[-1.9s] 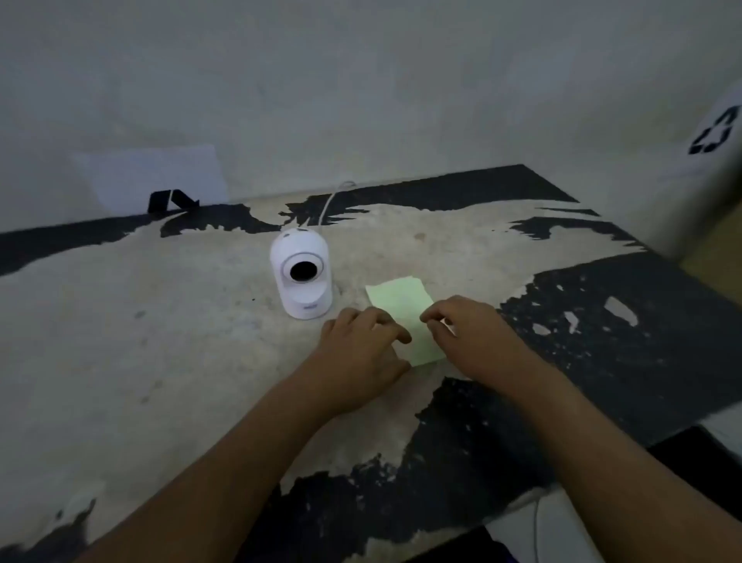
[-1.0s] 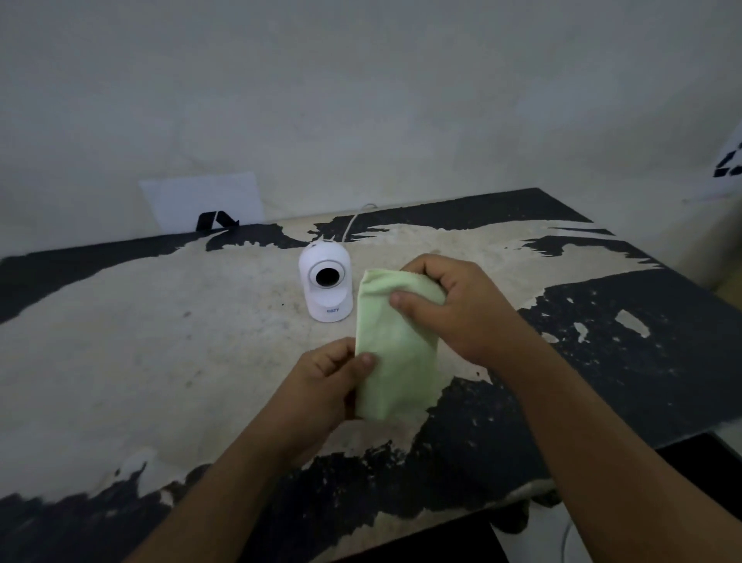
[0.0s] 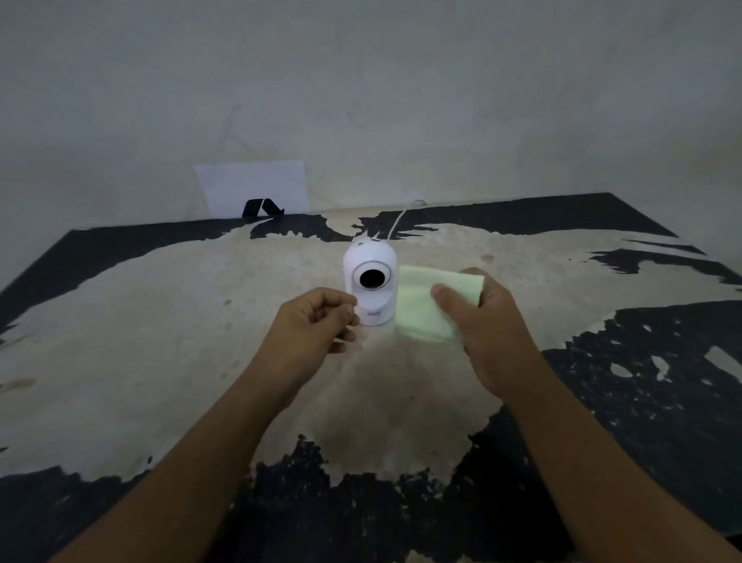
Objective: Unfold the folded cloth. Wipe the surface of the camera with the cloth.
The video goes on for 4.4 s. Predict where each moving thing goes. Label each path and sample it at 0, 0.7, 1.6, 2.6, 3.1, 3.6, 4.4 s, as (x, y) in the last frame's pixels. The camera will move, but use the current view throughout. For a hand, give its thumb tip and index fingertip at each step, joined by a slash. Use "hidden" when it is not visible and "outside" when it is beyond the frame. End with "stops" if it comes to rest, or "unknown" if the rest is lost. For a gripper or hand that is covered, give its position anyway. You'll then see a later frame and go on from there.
light green cloth: (434, 303) (398, 275) (397, 294) (373, 316) (310, 299) (342, 262) (342, 286)
left hand: (351, 306)/(352, 294) (378, 313)/(353, 270) (380, 314)/(352, 269) (349, 299)/(357, 296) (312, 285)/(316, 287) (351, 273)/(340, 248) (353, 286)/(349, 262)
right hand: (439, 282)/(445, 286) (383, 285)/(398, 241) (384, 301)/(391, 266) (376, 304)/(366, 297) (393, 265)/(398, 247) (384, 267)/(388, 248) (384, 267)/(385, 248)

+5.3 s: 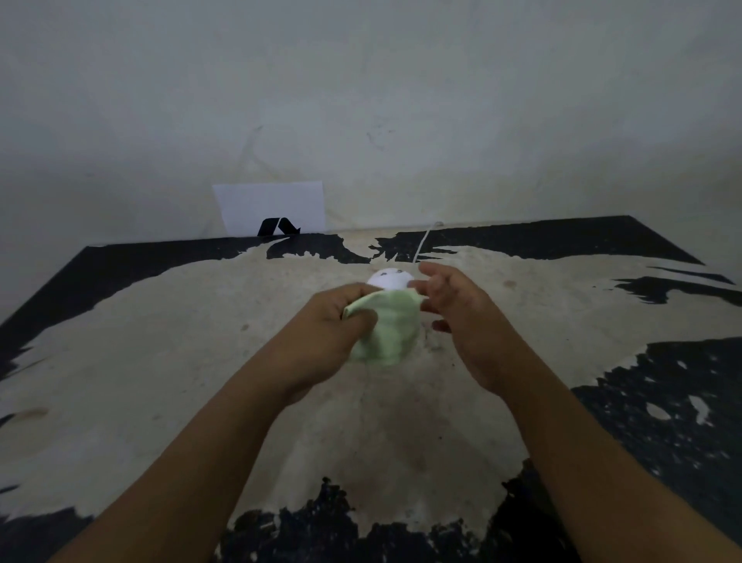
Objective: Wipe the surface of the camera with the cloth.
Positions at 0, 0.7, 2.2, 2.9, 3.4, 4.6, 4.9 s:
light green cloth: (386, 326) (429, 258) (388, 267) (422, 328) (402, 364) (395, 353) (411, 360)
white security camera: (391, 282) (391, 311) hidden (392, 309) stops
left hand: (371, 315)/(399, 305) (410, 353)/(368, 293) (391, 329)/(370, 310) (402, 340)/(376, 304) (384, 343)/(390, 350) (387, 328)/(366, 306) (412, 334)/(370, 304)
right hand: (429, 276)/(414, 265) (433, 257)/(433, 243) (337, 309)/(362, 270) (417, 331)/(420, 295) (402, 343)/(404, 327) (408, 278)/(401, 269) (408, 278)/(402, 269)

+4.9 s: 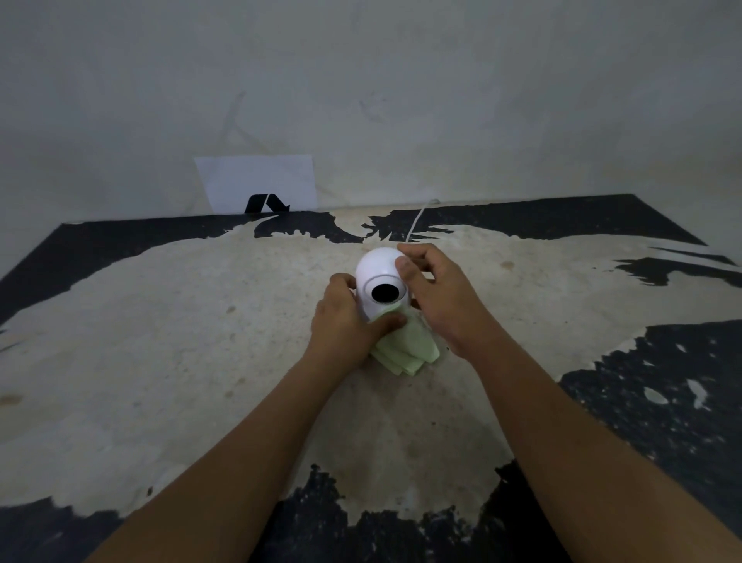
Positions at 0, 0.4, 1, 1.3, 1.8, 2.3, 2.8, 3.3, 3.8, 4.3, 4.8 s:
light green cloth: (405, 344) (374, 329) (411, 324) (399, 340) (387, 341) (396, 336) (364, 339) (357, 342) (403, 331) (356, 336) (409, 318)
left hand: (405, 316)/(361, 286) (367, 299)/(358, 287) (409, 300)/(356, 282) (387, 314)/(357, 314) (375, 326)/(371, 336) (367, 257)/(388, 247) (366, 256)/(385, 246) (366, 255)/(385, 245) (366, 257)/(384, 247) (366, 256)/(384, 246) (364, 265)/(367, 242)
right hand: (401, 258)/(396, 248) (400, 258)/(394, 250) (402, 257)/(396, 248) (401, 258)/(394, 251) (381, 348)/(393, 317) (388, 327)/(419, 290) (369, 328)/(407, 282) (356, 332)/(409, 273) (394, 319)/(430, 262) (355, 322)/(416, 271) (415, 304)/(414, 312)

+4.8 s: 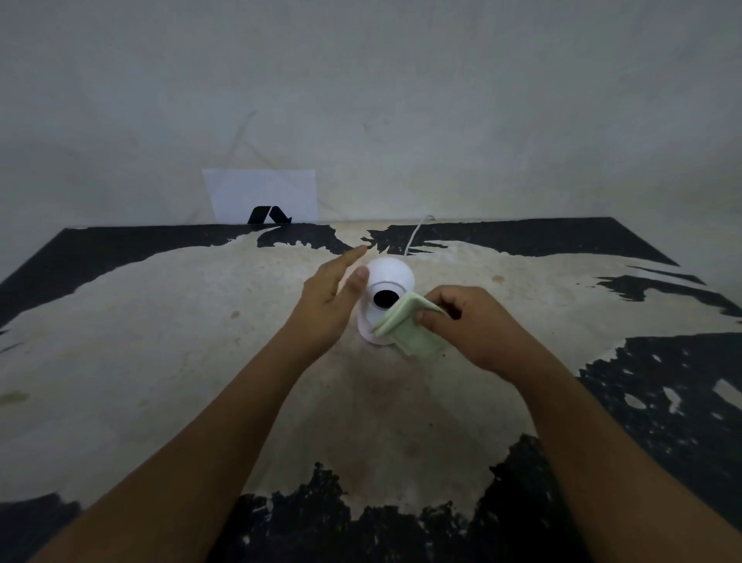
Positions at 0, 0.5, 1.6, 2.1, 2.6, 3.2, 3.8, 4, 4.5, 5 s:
light green cloth: (410, 324) (352, 245) (374, 309) (391, 307) (398, 305) (379, 323) (390, 294) (372, 302) (396, 314) (375, 315)
left hand: (371, 273)/(372, 252) (344, 252)/(331, 266) (367, 298)/(359, 293) (386, 292)/(368, 261) (400, 290)/(373, 272) (384, 307)/(366, 266) (377, 287)/(368, 283) (362, 298)/(360, 303) (350, 266)/(376, 252) (350, 272)/(381, 260)
right hand: (416, 311)/(415, 318) (413, 254)/(406, 250) (403, 279)/(401, 261) (412, 272)/(402, 259) (413, 273)/(400, 261) (415, 273)/(400, 262) (403, 283)/(399, 261) (390, 314)/(403, 264) (401, 316)/(408, 319) (372, 308)/(398, 266)

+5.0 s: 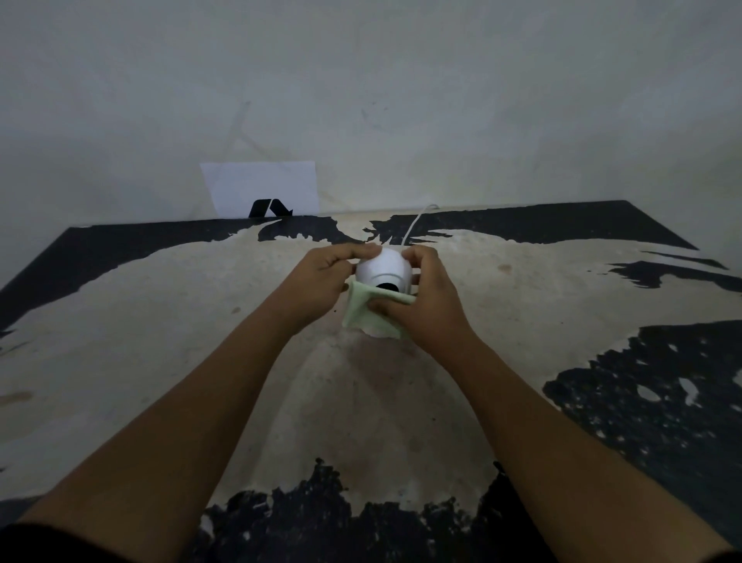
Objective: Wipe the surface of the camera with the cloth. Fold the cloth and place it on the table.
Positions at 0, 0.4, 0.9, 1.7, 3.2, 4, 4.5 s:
light green cloth: (374, 309) (402, 279) (409, 305) hidden hidden (362, 331) (446, 338)
white security camera: (385, 282) (373, 292) (383, 291) (385, 292) stops
left hand: (348, 265)/(380, 251) (352, 264)/(382, 251) (360, 242)/(385, 245) (372, 259)/(355, 224) (354, 270)/(378, 291) (343, 315)/(345, 292) (427, 325)/(450, 342)
right hand: (372, 301)/(398, 258) (393, 272)/(400, 252) (407, 296)/(412, 283) (405, 219)/(372, 262) (405, 266)/(410, 268) (418, 293)/(392, 317) (453, 324)/(444, 325)

